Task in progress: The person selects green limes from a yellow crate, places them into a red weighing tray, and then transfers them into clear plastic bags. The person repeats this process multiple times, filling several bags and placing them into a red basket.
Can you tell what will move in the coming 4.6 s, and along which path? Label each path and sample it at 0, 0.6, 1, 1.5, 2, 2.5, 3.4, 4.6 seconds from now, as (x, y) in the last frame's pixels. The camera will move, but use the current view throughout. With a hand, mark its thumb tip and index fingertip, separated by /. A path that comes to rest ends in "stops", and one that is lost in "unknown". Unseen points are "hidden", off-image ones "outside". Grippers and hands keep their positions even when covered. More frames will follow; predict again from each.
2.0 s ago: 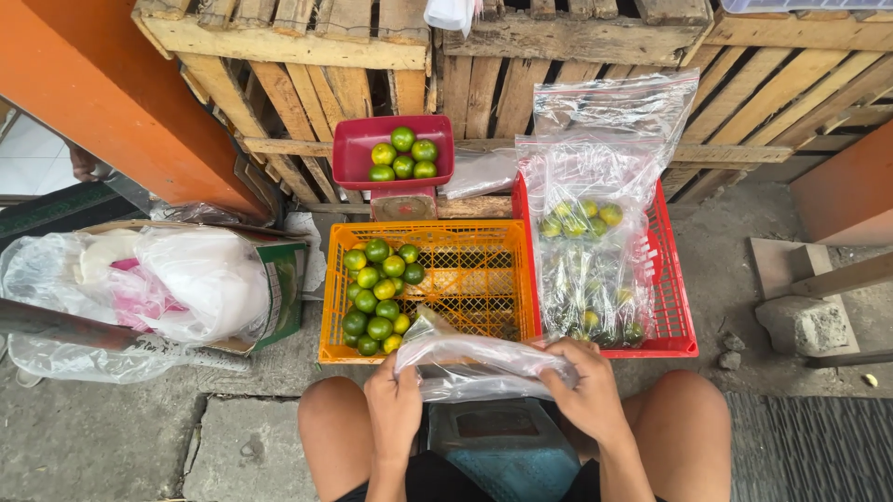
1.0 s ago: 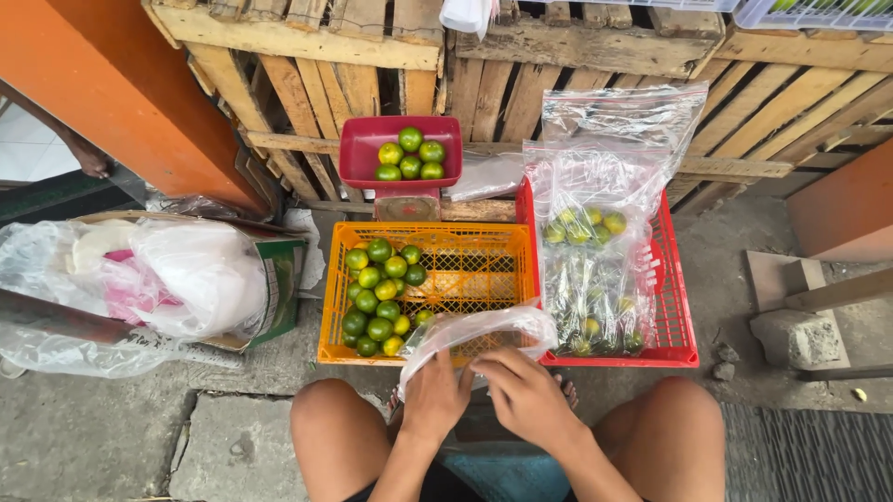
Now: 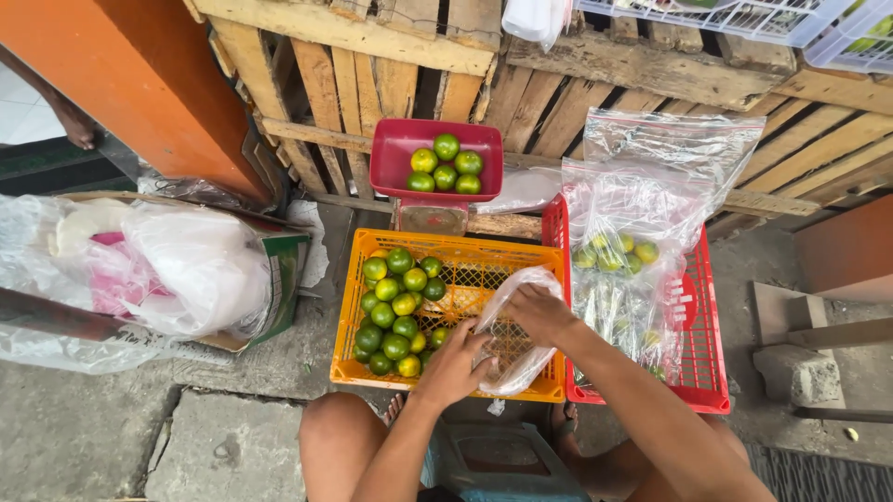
green lime: (467, 184) (467, 184) (467, 184) (461, 175) (491, 175) (496, 343) (484, 353) (484, 353)
green lime: (446, 146) (446, 146) (446, 146) (446, 146) (446, 146) (446, 146) (446, 146) (495, 332)
left hand: (492, 361)/(491, 341) (508, 362)/(497, 326) (488, 331)/(482, 310) (476, 326)/(476, 301) (476, 327)/(480, 298) (493, 342)/(493, 325) (483, 334)/(481, 317) (481, 331)/(478, 316)
right hand: (530, 334)/(513, 314) (513, 357)/(498, 307) (492, 269)/(496, 261) (453, 182)/(486, 169) (485, 189)/(503, 164) (496, 361)/(491, 340) (482, 188)/(481, 175) (496, 348)/(491, 319)

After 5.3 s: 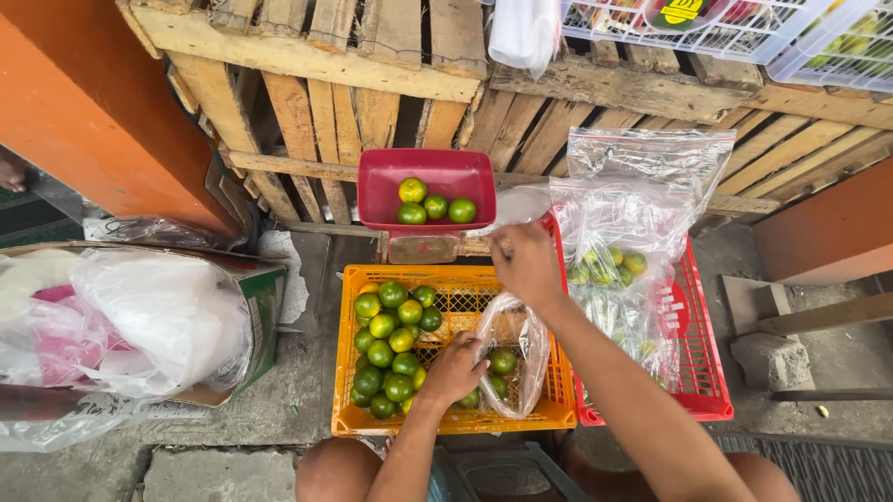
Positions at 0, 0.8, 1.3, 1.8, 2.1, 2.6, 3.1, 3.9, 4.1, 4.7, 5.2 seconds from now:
green lime: (462, 211) (458, 208) (472, 187) (507, 334) (499, 338) (490, 333) stops
green lime: (435, 206) (435, 206) (435, 206) (435, 206) (435, 206) (435, 206) (460, 188) (511, 323) (502, 315) stops
right hand: (491, 242)/(490, 238) (459, 215)/(466, 193) (459, 205)/(472, 174) (505, 339)/(500, 321) (500, 334)/(491, 325) (445, 214)/(439, 195) (447, 201)/(454, 175) (507, 335)/(515, 318) (511, 330)/(504, 306) (461, 234)/(463, 227) (392, 213)/(424, 199)

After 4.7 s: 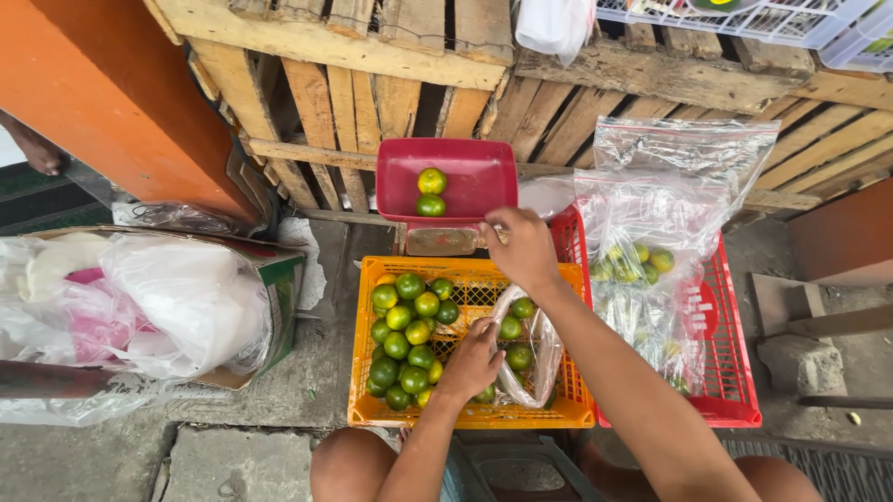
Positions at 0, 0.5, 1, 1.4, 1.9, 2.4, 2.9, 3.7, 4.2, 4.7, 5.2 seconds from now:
green lime: (430, 205) (429, 197) (517, 269) (529, 336) stops
yellow-green lime: (431, 181) (431, 181) (431, 181) (431, 181) (431, 181) (431, 181) (433, 180) (518, 328) (498, 353) stops
left hand: (504, 351)/(496, 324) (499, 348)/(493, 324) (501, 347)/(493, 323) (503, 354)/(495, 327) (497, 353)/(490, 327) (495, 356)/(487, 332) (489, 356)/(482, 334) (492, 349)/(485, 334) (493, 355)/(494, 333) (525, 378)/(484, 378) (505, 374)/(501, 377)
right hand: (482, 228)/(485, 221) (412, 205)/(446, 190) (505, 279)/(507, 250) (536, 355)/(532, 326) (544, 381)/(532, 334) (518, 310)/(521, 306) (435, 197)/(430, 165) (512, 337)/(512, 311) (551, 396)/(539, 383) (541, 328)/(538, 305) (528, 317)/(526, 293)

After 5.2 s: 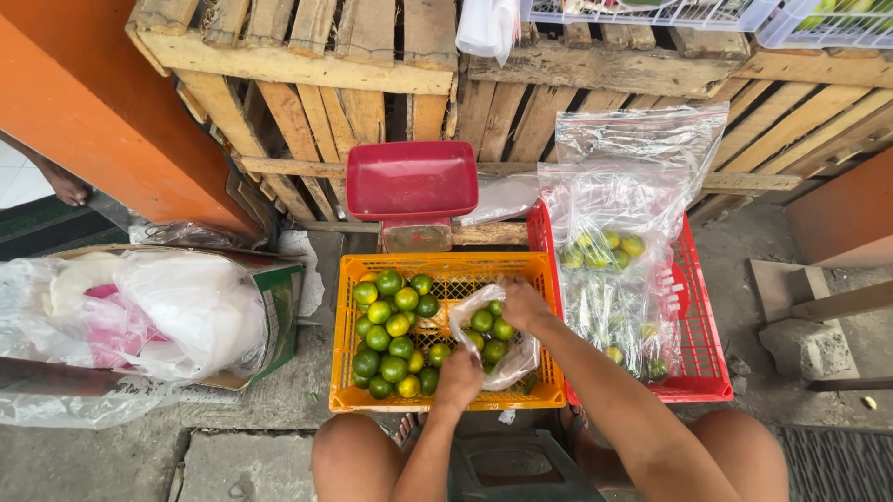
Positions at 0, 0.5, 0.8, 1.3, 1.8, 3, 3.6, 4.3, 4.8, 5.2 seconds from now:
clear plastic bag: (495, 337) (504, 344) (500, 360) (505, 387) (515, 394) (510, 390) (498, 385) (516, 394) (510, 383) (521, 381)
green lime: (495, 307) (529, 328) hidden hidden hidden hidden hidden hidden hidden hidden
green lime: (502, 328) (523, 347) hidden hidden hidden hidden hidden hidden hidden hidden
left hand: (481, 363)/(480, 367) (461, 359)/(454, 327) (430, 365)/(432, 341) (449, 398)/(445, 392) (463, 408)/(456, 402) (458, 404)/(448, 403) (424, 393)/(424, 385) (455, 428)/(453, 405) (426, 405)/(417, 418) (465, 397)/(451, 404)
right hand: (502, 308)/(501, 286) (547, 326)/(544, 317) (569, 342)/(572, 334) (567, 373)/(557, 355) (566, 390)/(555, 367) (569, 364)/(573, 358) (575, 371)/(569, 353) (580, 369)/(590, 369) (605, 369)/(597, 366) (582, 368)/(585, 363)

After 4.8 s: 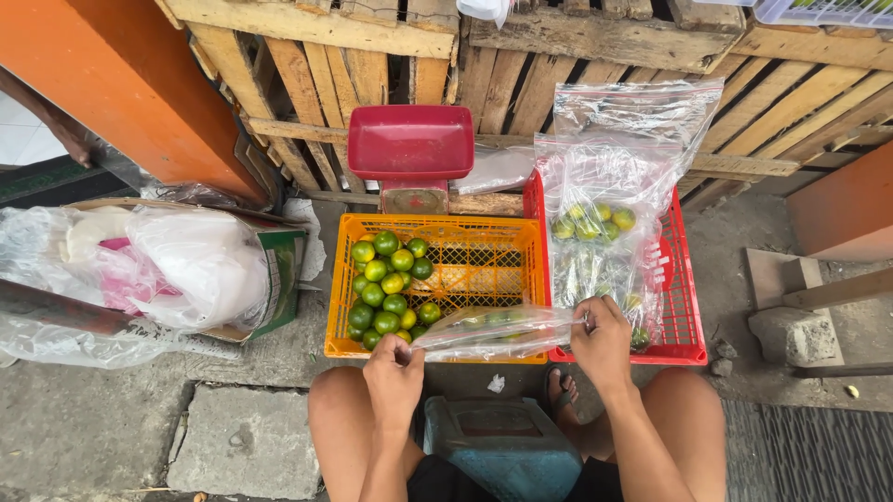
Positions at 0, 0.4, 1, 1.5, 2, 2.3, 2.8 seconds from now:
clear plastic bag: (494, 333) (504, 329) (510, 332) (509, 325) (508, 330) (517, 328) (526, 319)
left hand: (415, 350)/(405, 361) (450, 341)/(436, 345) (425, 340)/(421, 338) (439, 339)/(425, 350) (431, 342)/(432, 340) (437, 338)/(432, 321) (455, 338)/(455, 336)
right hand: (585, 326)/(577, 321) (563, 321)/(565, 317) (607, 318)/(605, 324) (580, 332)/(572, 319) (591, 320)/(594, 320) (621, 309)/(611, 298) (604, 303)/(603, 294)

